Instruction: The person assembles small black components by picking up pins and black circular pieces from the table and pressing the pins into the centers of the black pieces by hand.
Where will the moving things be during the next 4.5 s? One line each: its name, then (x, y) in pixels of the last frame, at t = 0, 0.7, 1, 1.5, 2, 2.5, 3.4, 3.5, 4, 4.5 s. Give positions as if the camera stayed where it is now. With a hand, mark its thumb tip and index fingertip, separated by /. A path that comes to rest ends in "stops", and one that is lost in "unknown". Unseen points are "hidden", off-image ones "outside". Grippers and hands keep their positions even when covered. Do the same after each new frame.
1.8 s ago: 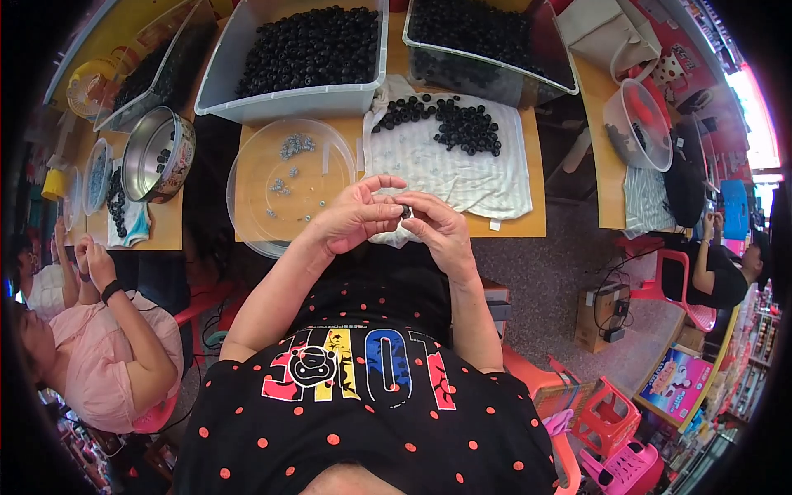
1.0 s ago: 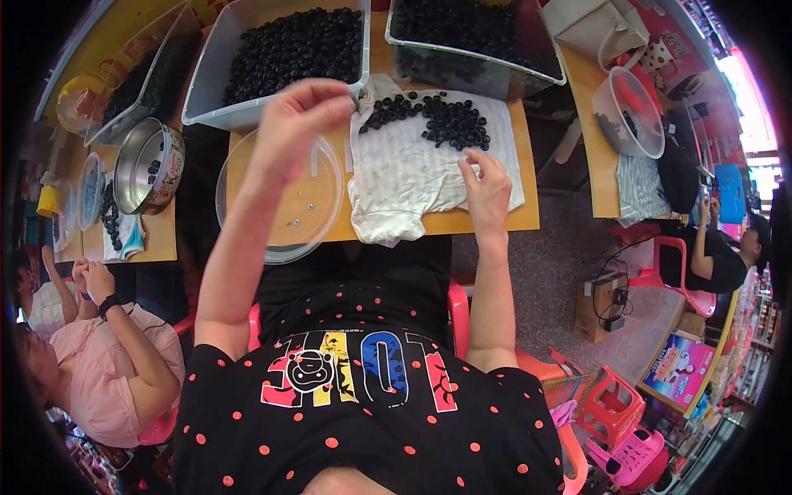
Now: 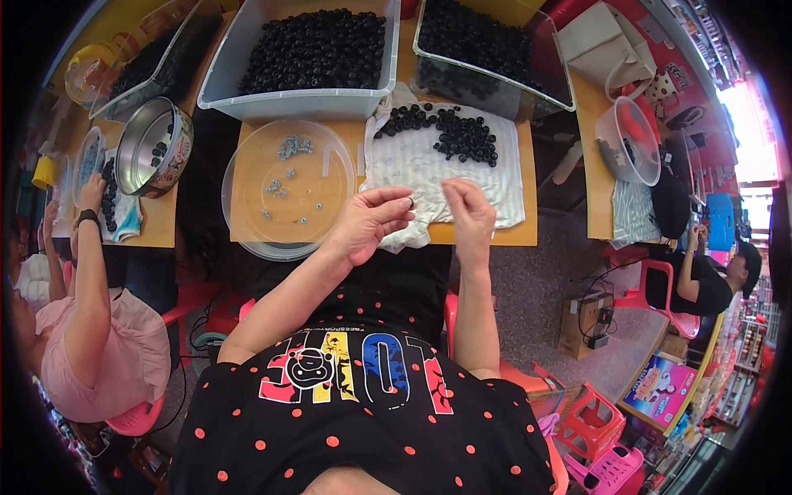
small black wheel piece: (411, 203) (409, 202) (410, 210) (414, 220) (412, 217) (414, 198) (413, 198) (413, 199) (413, 215) (401, 150)
small black wheel piece: hidden hidden hidden hidden hidden (448, 191) (418, 202) (418, 202) (417, 215) hidden
left hand: (401, 201)/(408, 194) (399, 202)/(406, 193) (402, 208)/(408, 201) (402, 217)/(412, 213) (401, 212)/(410, 208) (403, 193)/(413, 190) (402, 195)/(408, 190) (402, 195)/(408, 189) (404, 208)/(408, 192) (391, 147)/(394, 134)
right hand: (441, 194)/(440, 185) (426, 207)/(430, 199) (417, 218)/(423, 209) (461, 169)/(464, 159) (448, 163)/(454, 158) (451, 196)/(448, 181) (422, 210)/(424, 198) (420, 210)/(424, 198) (410, 225)/(410, 203) (445, 185)/(446, 174)

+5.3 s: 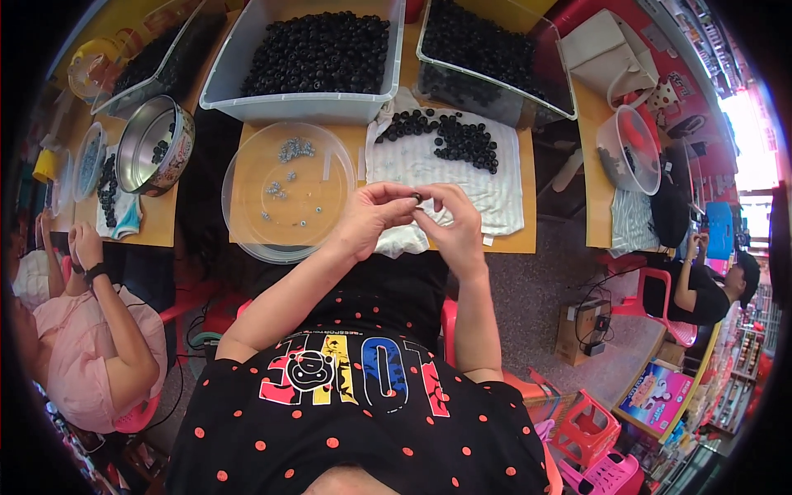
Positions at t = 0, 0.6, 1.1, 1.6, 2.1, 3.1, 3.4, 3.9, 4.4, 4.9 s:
small black wheel piece: (417, 198) (400, 194) (413, 207) (414, 218) (411, 216) (406, 198) (404, 198) (404, 202) (413, 195) (413, 196)
small metal pin: hidden (425, 169) (417, 206) hidden hidden hidden hidden hidden hidden hidden
small black wheel piece: hidden hidden hidden hidden hidden hidden hidden hidden (448, 184) (416, 203)
left hand: (409, 199)/(410, 191) (391, 194)/(397, 188) (404, 205)/(409, 200) (406, 213)/(417, 208) (401, 212)/(411, 207) (395, 193)/(404, 192) (392, 194)/(400, 192) (391, 198)/(399, 195) (401, 191)/(411, 188) (401, 194)/(406, 190)
right hand: (423, 204)/(425, 188) (427, 177)/(430, 170) (414, 216)/(422, 194) (462, 163)/(463, 152) (437, 145)/(444, 138) (452, 194)/(459, 185) (459, 174)/(465, 164) (454, 162)/(454, 152) (455, 189)/(452, 177) (421, 211)/(426, 202)

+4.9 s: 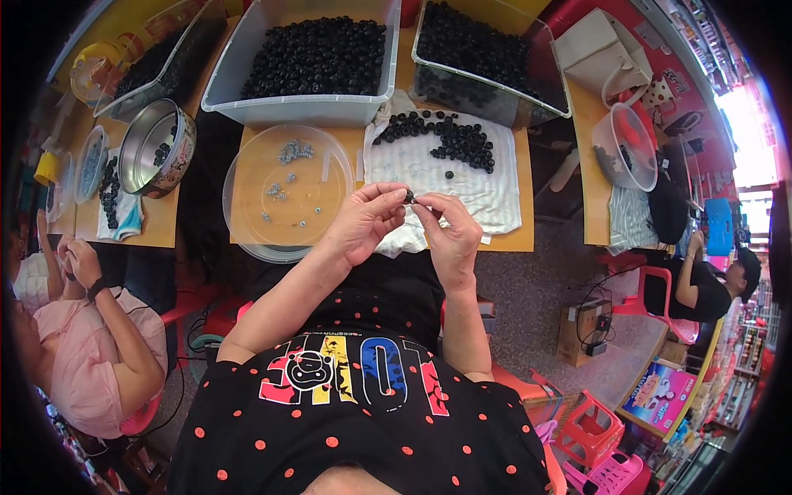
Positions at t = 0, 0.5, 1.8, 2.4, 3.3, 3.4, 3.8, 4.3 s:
small black wheel piece: (449, 174) (449, 174) (449, 174) (449, 174) (413, 203) (404, 206) (386, 198) (395, 198)
left hand: (397, 192)/(402, 188) (398, 196)/(403, 189) (390, 200)/(395, 195) (388, 196)/(393, 179) (403, 200)/(405, 193) (397, 202)/(398, 197) (383, 202)/(389, 185) (388, 203)/(393, 191)
right hand: (417, 209)/(422, 200) (410, 209)/(417, 203) (402, 216)/(409, 205) (407, 210)/(405, 191) (414, 209)/(419, 178) (416, 208)/(419, 180) (420, 174)/(421, 166) (405, 205)/(409, 195)

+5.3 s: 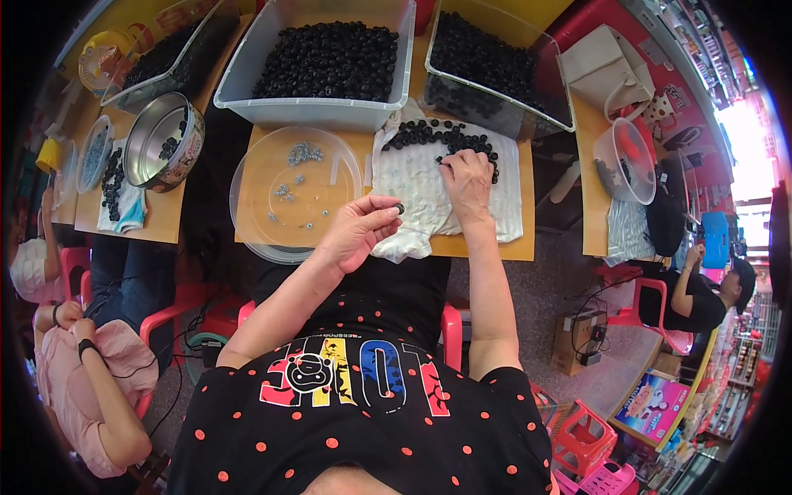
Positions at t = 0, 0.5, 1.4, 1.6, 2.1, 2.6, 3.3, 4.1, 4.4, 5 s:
small black wheel piece: (400, 208) (409, 204) (415, 208) (415, 207) (414, 216) (414, 216) hidden hidden hidden hidden
small black wheel piece: (439, 160) (439, 198) (420, 209) (418, 211) (416, 217) (416, 217) hidden hidden hidden hidden
small black wheel piece: hidden hidden hidden hidden hidden hidden (454, 161) (422, 201) (411, 207) (385, 185)
left hand: (391, 211)/(396, 203) (401, 205)/(405, 196) (408, 206)/(414, 198) (408, 207)/(416, 198) (406, 213)/(412, 191) (407, 215)/(412, 192) (389, 151)/(395, 139) (417, 212)/(425, 193) (406, 213)/(415, 201) (375, 181)/(383, 177)
right hand: (445, 170)/(447, 163) (446, 201)/(440, 190) (421, 219)/(423, 207) (420, 219)/(422, 208) (413, 224)/(413, 203) (411, 225)/(410, 207) (457, 170)/(461, 161) (434, 200)/(422, 199) (418, 203)/(409, 209) (422, 157)/(422, 151)

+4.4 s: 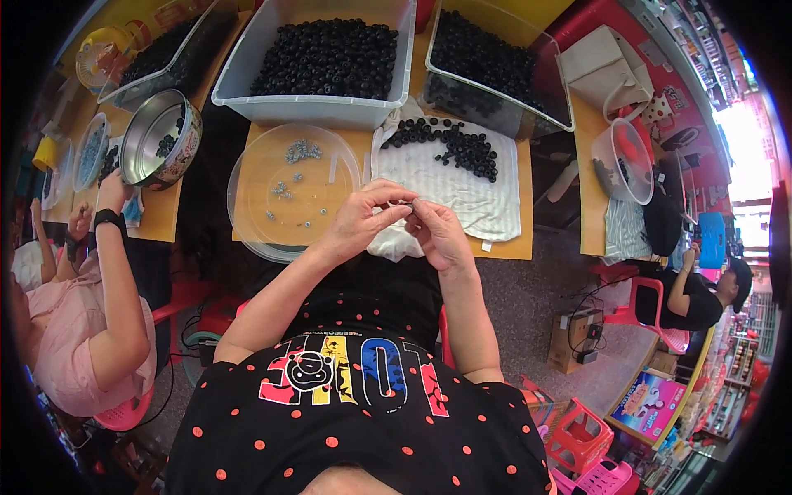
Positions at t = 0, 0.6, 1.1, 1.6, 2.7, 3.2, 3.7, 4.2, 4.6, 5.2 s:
small black wheel piece: (410, 205) (384, 183) (386, 184) (398, 189) (403, 196) (408, 199) (406, 201) (403, 203) (401, 205) (395, 222)
small metal pin: hidden hidden (415, 166) (403, 191) hidden hidden hidden hidden hidden hidden
small black wheel piece: hidden hidden hidden hidden (446, 169) (419, 200) (411, 203) (407, 205) (403, 209) (398, 222)
left hand: (405, 211)/(414, 200) (374, 180)/(381, 175) (376, 184)/(386, 176) (388, 190)/(396, 184) (394, 196)/(402, 191) (398, 197)/(404, 192) (398, 198)/(404, 194) (396, 199)/(403, 194) (395, 201)/(401, 197) (393, 217)/(400, 195)
right hand: (417, 202)/(408, 208) (420, 155)/(421, 149) (420, 169)/(425, 166) (412, 196)/(415, 191) (452, 171)/(449, 163) (426, 206)/(425, 192) (416, 210)/(416, 198) (411, 213)/(414, 202) (408, 217)/(413, 207) (393, 232)/(391, 212)

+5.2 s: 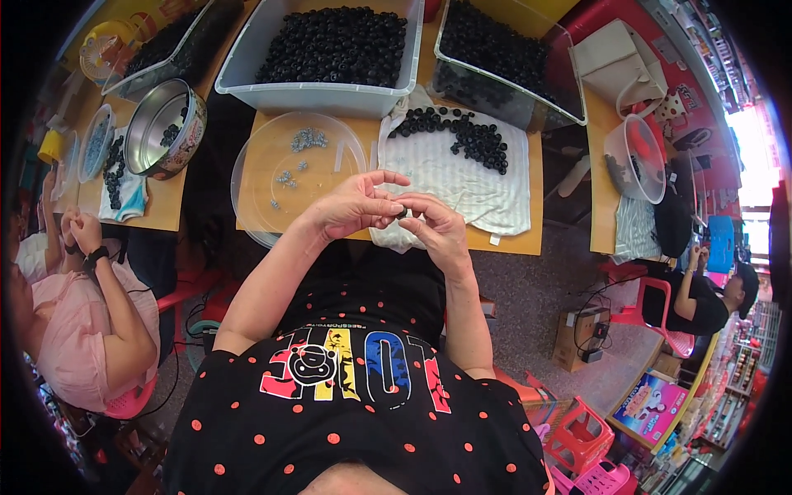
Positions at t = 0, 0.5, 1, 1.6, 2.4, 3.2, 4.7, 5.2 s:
small black wheel piece: (401, 213) (383, 104) hidden hidden hidden hidden hidden hidden
small black wheel piece: hidden hidden (473, 149) (394, 172) (411, 195) (415, 203) (399, 184) (402, 191)
left hand: (399, 208)/(408, 185) (377, 103)/(383, 92) (392, 146)/(397, 130) (385, 170)/(395, 163) (401, 192)/(412, 188) (406, 199)/(411, 198) (381, 179)/(386, 176) (392, 188)/(397, 185)
right hand: (399, 223)/(398, 202) (464, 168)/(468, 155) (470, 158)/(477, 143) (448, 192)/(450, 181) (430, 207)/(433, 197) (421, 212)/(424, 203) (467, 193)/(468, 190) (444, 194)/(445, 186)

